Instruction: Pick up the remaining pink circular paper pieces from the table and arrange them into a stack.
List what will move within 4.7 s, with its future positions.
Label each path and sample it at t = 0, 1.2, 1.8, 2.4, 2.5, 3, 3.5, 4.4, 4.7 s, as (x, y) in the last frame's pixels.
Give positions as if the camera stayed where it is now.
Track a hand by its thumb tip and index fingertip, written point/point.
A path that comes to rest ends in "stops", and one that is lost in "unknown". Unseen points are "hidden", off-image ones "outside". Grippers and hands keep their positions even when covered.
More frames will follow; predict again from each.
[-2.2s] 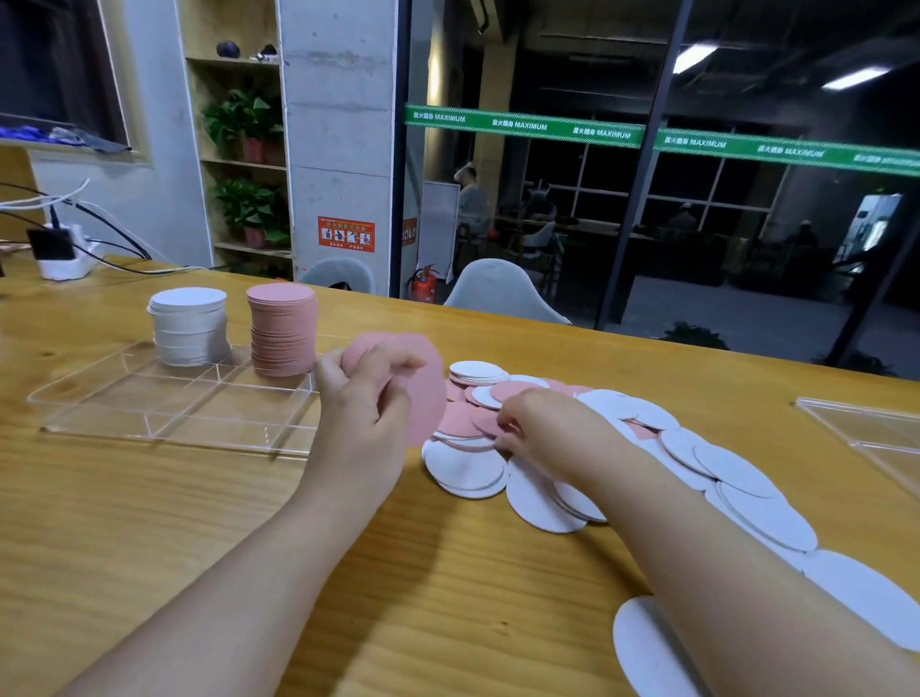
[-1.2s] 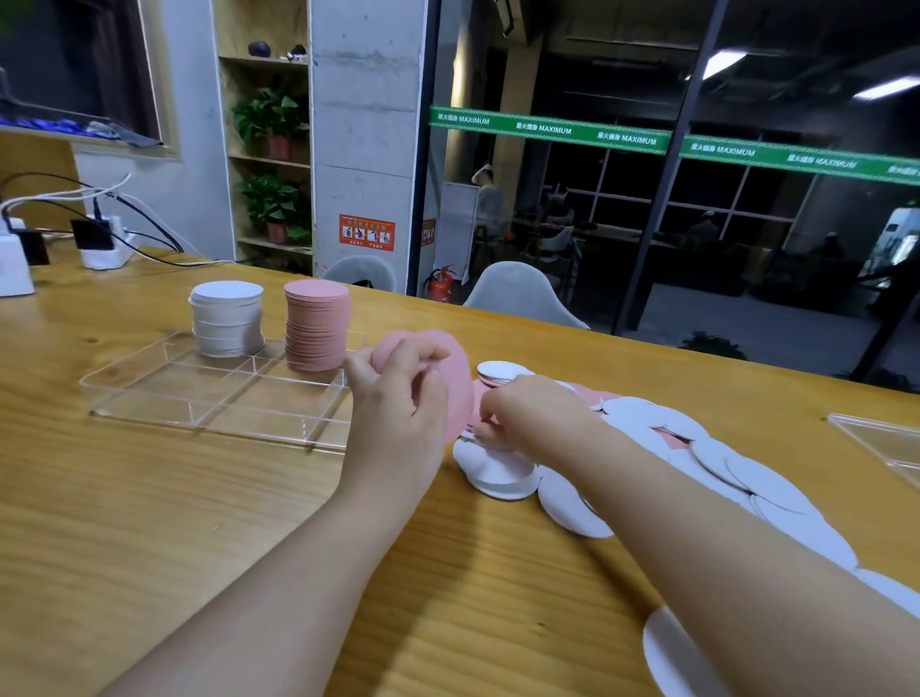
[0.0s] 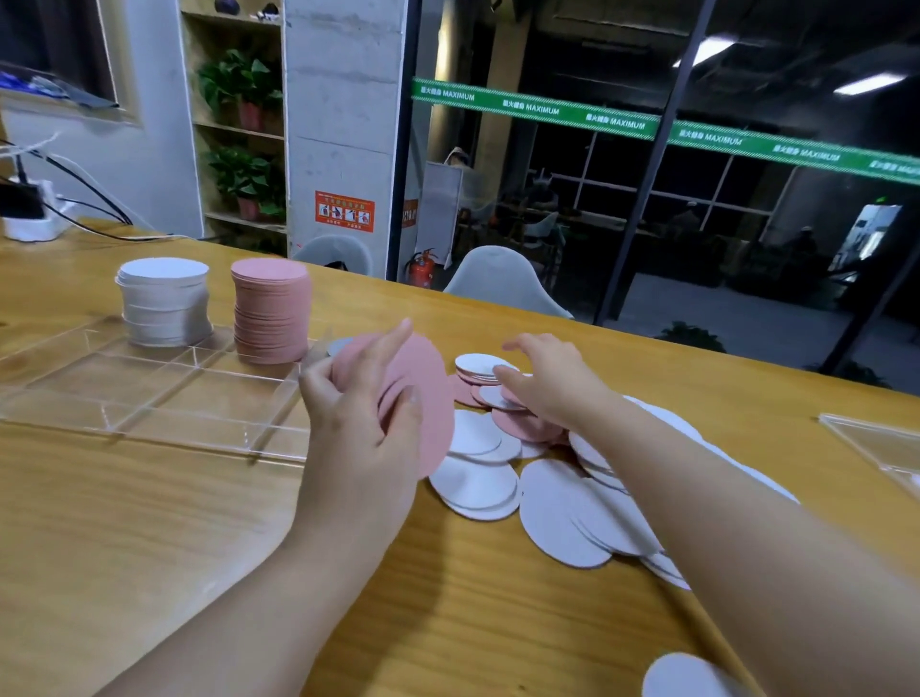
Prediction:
stack of pink paper circles: (402, 400) (452, 434) (468, 444) (521, 477) (553, 512) (568, 527) (553, 542) (520, 536) (517, 547)
small bunch of pink paper circles: hidden hidden (635, 473) (659, 507) (666, 514) (681, 493) (602, 534) hidden hidden
pink paper circle: hidden (601, 504) (601, 504) (601, 504) (601, 504) (601, 504) (607, 498) (620, 488) (562, 528)
left hand: (414, 382)/(428, 320) (452, 406)/(476, 347) (466, 448)/(510, 384) (509, 492)/(578, 425) (544, 521)/(614, 464) (553, 533)/(624, 471) (588, 519)/(617, 480) (503, 528)/(546, 438) (535, 556)/(550, 448)
right hand: (496, 362)/(501, 342) (508, 426)/(499, 394) (605, 422)/(595, 405) (656, 527)/(693, 522) (667, 541)/(680, 508) (665, 518)/(679, 431) (578, 584)/(596, 456) (683, 481)/(665, 496) (634, 510)/(623, 526)

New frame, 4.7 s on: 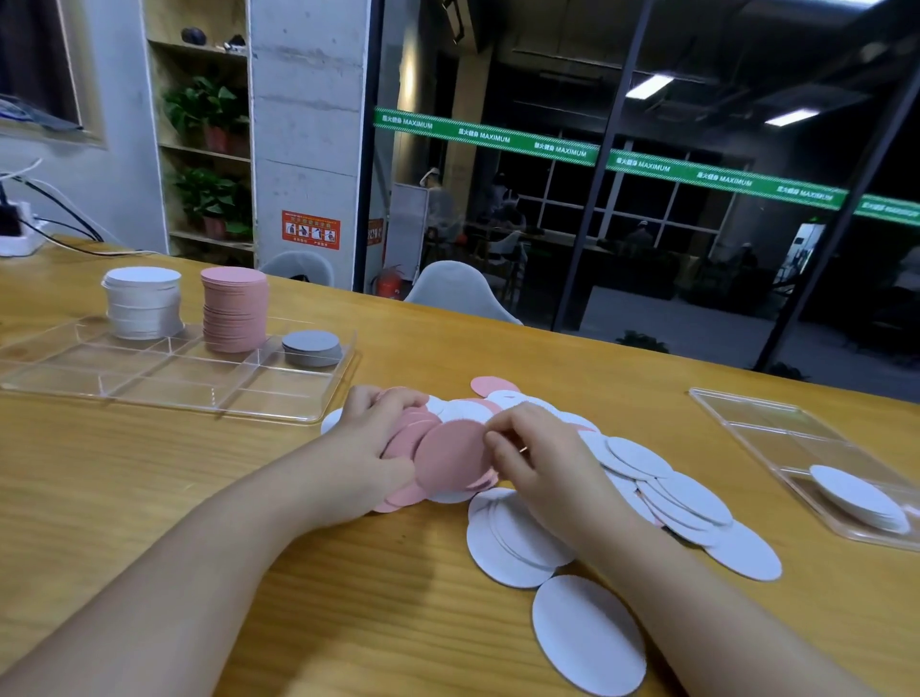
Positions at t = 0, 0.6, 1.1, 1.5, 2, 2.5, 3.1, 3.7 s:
stack of pink paper circles: (407, 457) (379, 410) (378, 415) (401, 426) (404, 423) (397, 413) (396, 417) (411, 434)
pink paper circle: (463, 472) (463, 472) (459, 440) (453, 447) (416, 431) (406, 420) (404, 424) hidden
pink paper circle: hidden hidden (464, 481) (464, 481) (464, 481) (447, 478) (450, 465) (468, 444)
left hand: (414, 458)/(436, 393) (364, 405)/(377, 345) (364, 409)/(373, 350) (412, 425)/(412, 360) (397, 414)/(403, 343) (388, 406)/(384, 333) (386, 408)/(384, 339) (409, 426)/(425, 362)
right hand: (490, 431)/(483, 442) (466, 472)/(469, 456) (483, 430)/(488, 445) (483, 431)/(480, 443) (475, 481)/(488, 486) (463, 466)/(472, 472) (479, 454)/(475, 456) (493, 433)/(499, 441)

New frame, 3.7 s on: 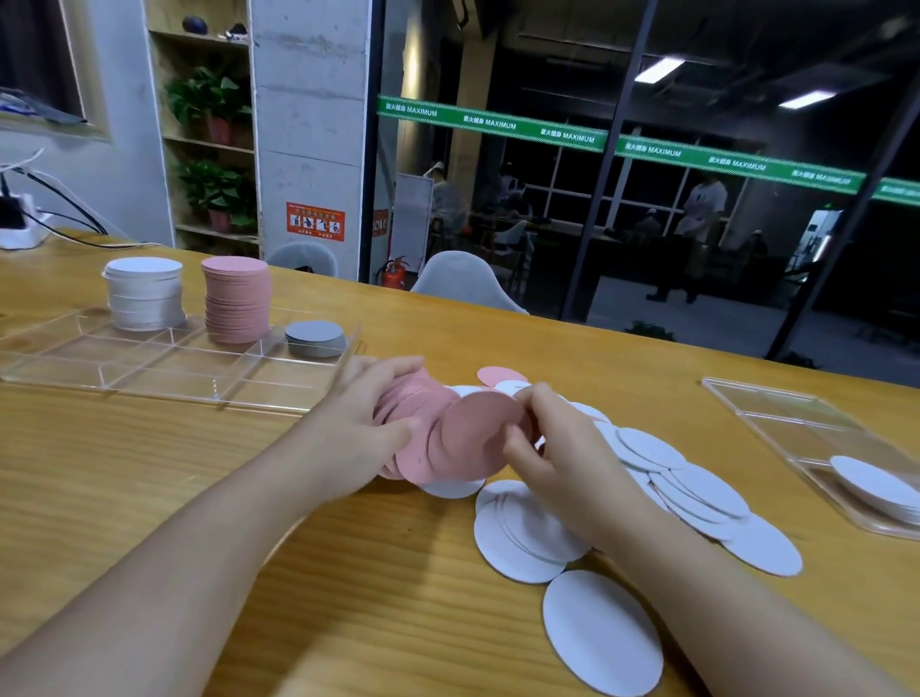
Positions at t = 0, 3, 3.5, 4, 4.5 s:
stack of pink paper circles: (417, 424) (461, 463) (456, 466) (475, 464) (473, 462)
pink paper circle: (502, 375) (518, 376) (504, 448) (487, 473) (485, 472)
left hand: (415, 416)/(431, 350) (456, 450)/(469, 363) (459, 451)/(464, 357) (460, 451)/(464, 369) (463, 443)/(464, 363)
right hand: (502, 423)/(508, 432) (542, 371)/(535, 379) (521, 436)/(537, 432) (510, 388)/(525, 405) (486, 397)/(492, 408)

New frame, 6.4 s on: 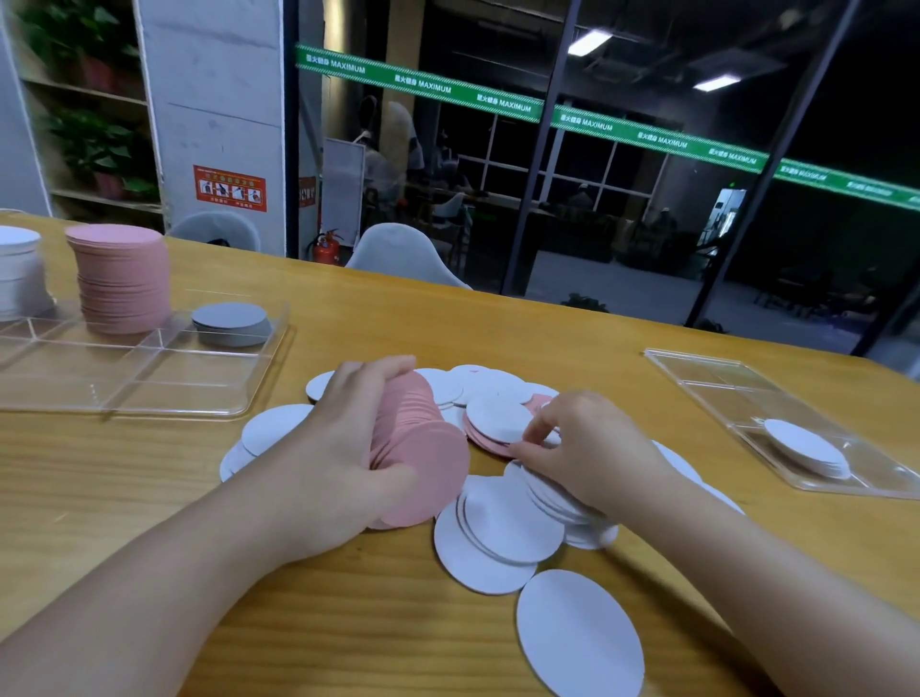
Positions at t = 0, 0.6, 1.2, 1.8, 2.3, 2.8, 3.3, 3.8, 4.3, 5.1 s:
pink paper circle: (489, 438) (486, 436) (497, 416) (471, 455) (466, 445) (432, 468) (431, 465) (431, 467) hidden hidden
small bunch of pink paper circles: hidden hidden (496, 429) (496, 429) (496, 429) (496, 429) (483, 418) (509, 400) (502, 420) (452, 469)
left hand: (411, 466)/(427, 339) (409, 464)/(421, 344) (403, 459)/(415, 343) (406, 461)/(411, 348) (432, 460)/(405, 350) (426, 468)/(409, 351) (424, 466)/(411, 350) (422, 468)/(410, 350) (432, 469)/(404, 349) (431, 476)/(421, 351)
right hand: (509, 434)/(525, 444) (513, 429)/(524, 440) (542, 404)/(547, 407) (473, 452)/(475, 457) (496, 417)/(497, 425) (493, 422)/(487, 429) (476, 420)/(508, 431) (544, 389)/(525, 385) (535, 400)/(519, 398) (570, 377)/(561, 375)

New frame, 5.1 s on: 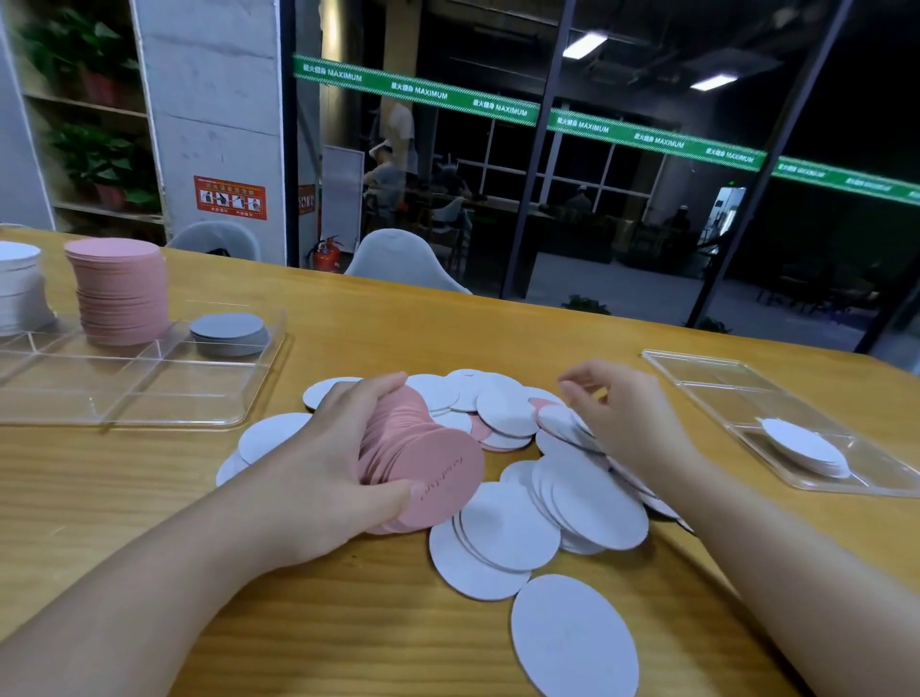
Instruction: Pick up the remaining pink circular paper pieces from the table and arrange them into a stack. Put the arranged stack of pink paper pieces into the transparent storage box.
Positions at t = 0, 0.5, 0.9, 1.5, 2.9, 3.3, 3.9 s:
stack of pink paper circles: (421, 461) (420, 460) (420, 461) (424, 460) (378, 538) (375, 537) (369, 543)
pink paper circle: (542, 410) (541, 407) (540, 402) (532, 376) hidden hidden hidden
left hand: (425, 482)/(414, 358) (431, 484)/(415, 360) (429, 490)/(413, 360) (435, 483)/(413, 358) (399, 569)/(364, 408) unknown
right hand: (564, 381)/(556, 378) (540, 401)/(549, 403) (547, 400)/(554, 408) (554, 370)/(545, 377) (399, 478)/(373, 427) (409, 460)/(384, 408) (414, 470)/(387, 407)

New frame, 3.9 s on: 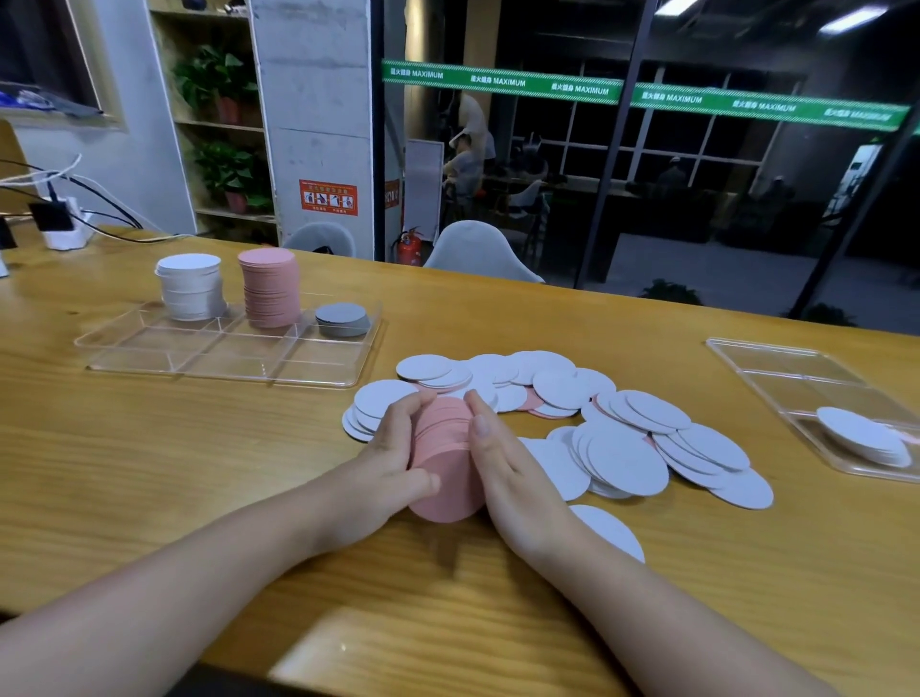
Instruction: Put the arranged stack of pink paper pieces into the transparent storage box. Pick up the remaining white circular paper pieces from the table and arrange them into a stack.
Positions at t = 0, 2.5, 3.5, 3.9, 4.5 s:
stack of pink paper circles: (444, 460) (174, 340) (148, 335) stops
small bunch of white paper circles: (553, 469) (553, 469) (553, 469) (553, 469) (534, 478)
left hand: (452, 482)/(445, 388) (134, 289)/(132, 291) (309, 369)/(324, 359) (430, 373)/(437, 367) (427, 395)/(441, 373)
right hand: (474, 415)/(459, 377) (176, 312)/(160, 312) (430, 362)/(421, 339) (510, 399)/(495, 389) (513, 487)/(507, 425)

